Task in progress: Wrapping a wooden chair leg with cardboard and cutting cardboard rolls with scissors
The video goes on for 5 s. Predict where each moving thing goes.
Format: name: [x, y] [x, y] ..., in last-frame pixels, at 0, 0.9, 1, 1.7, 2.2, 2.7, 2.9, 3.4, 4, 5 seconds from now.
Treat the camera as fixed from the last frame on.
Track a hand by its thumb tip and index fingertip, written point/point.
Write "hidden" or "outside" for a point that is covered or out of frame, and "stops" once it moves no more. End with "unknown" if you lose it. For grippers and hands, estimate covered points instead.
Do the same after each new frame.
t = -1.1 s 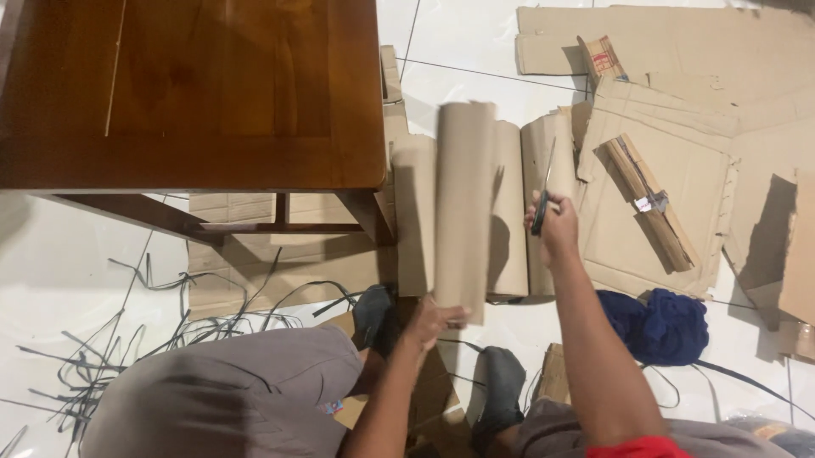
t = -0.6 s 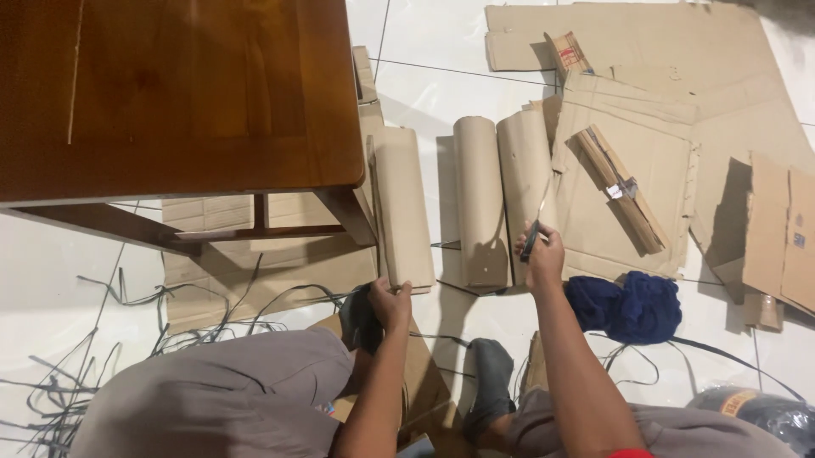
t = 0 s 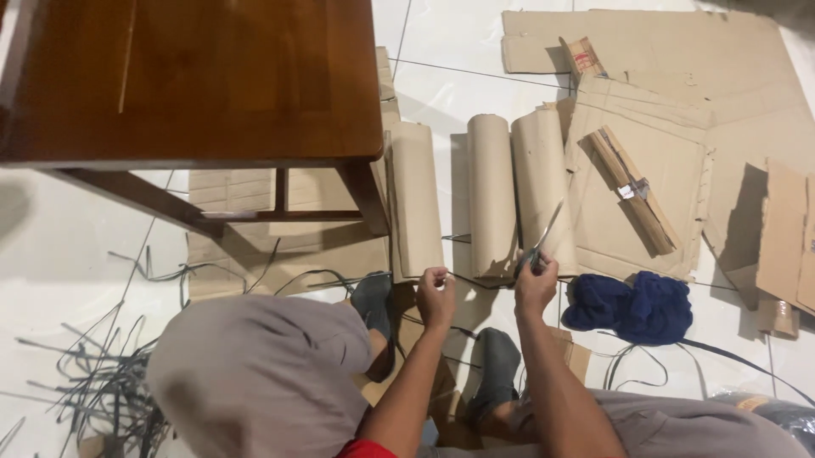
black-handled scissors: [539, 246] [454, 245] [453, 251] [410, 308] [425, 336] stops
brown cardboard roll: [492, 197] [492, 197] [492, 197] [492, 197] [474, 198] [459, 206] [456, 203] [471, 204] [490, 206] hidden
brown cardboard roll: [542, 192] [542, 192] [542, 192] [542, 192] [511, 194] [497, 196] [508, 188] [472, 197] [469, 198] [516, 207]
left hand: [450, 280]/[447, 273] [439, 278]/[437, 274] [437, 282]/[434, 278] [408, 324]/[408, 318] [477, 267]/[450, 246] [473, 269]/[448, 259] [467, 260]/[443, 252] [439, 258]/[437, 238] [447, 235]/[454, 244] [458, 231]/[480, 248]
right hand: [524, 254]/[539, 251] [446, 255]/[457, 248] [444, 270]/[454, 257] [491, 254]/[507, 242] [491, 257]/[523, 233] [499, 258]/[507, 244] [525, 248]/[530, 233] [482, 245]/[495, 236] [463, 269]/[484, 268] [490, 284]/[519, 269]

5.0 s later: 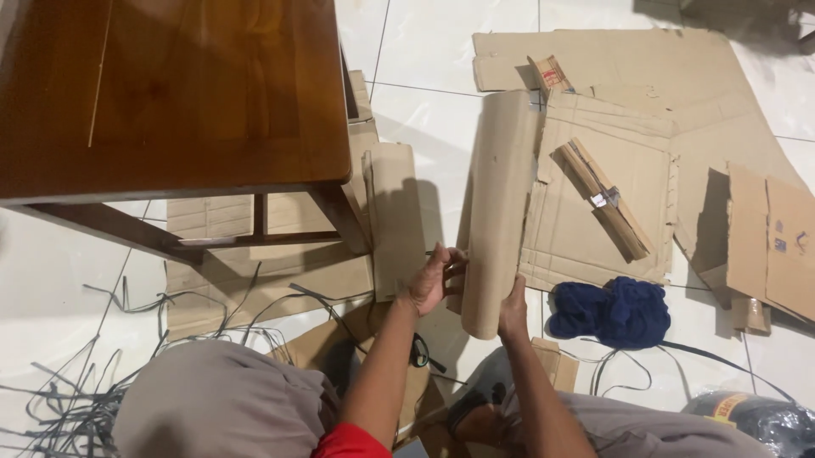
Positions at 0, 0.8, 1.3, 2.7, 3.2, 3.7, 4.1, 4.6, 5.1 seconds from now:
brown cardboard roll: [498, 214] [460, 209] [455, 222] [341, 317] [285, 294] [267, 287] [263, 285] [279, 303] [289, 311]
left hand: [442, 239]/[465, 256] [398, 244]/[377, 233] [433, 254]/[419, 230] [279, 340]/[305, 297] [274, 304]/[277, 294] [248, 309]/[264, 288] [246, 308]/[262, 290] [272, 331]/[280, 309] [325, 359]/[305, 315]
right hand: [477, 290]/[504, 275] [479, 294]/[501, 275] [464, 311]/[466, 280] [432, 258]/[388, 261] [375, 279]/[382, 274] [357, 259]/[368, 263] [369, 249]/[372, 259] [371, 259]/[373, 273] [368, 287]/[377, 282]

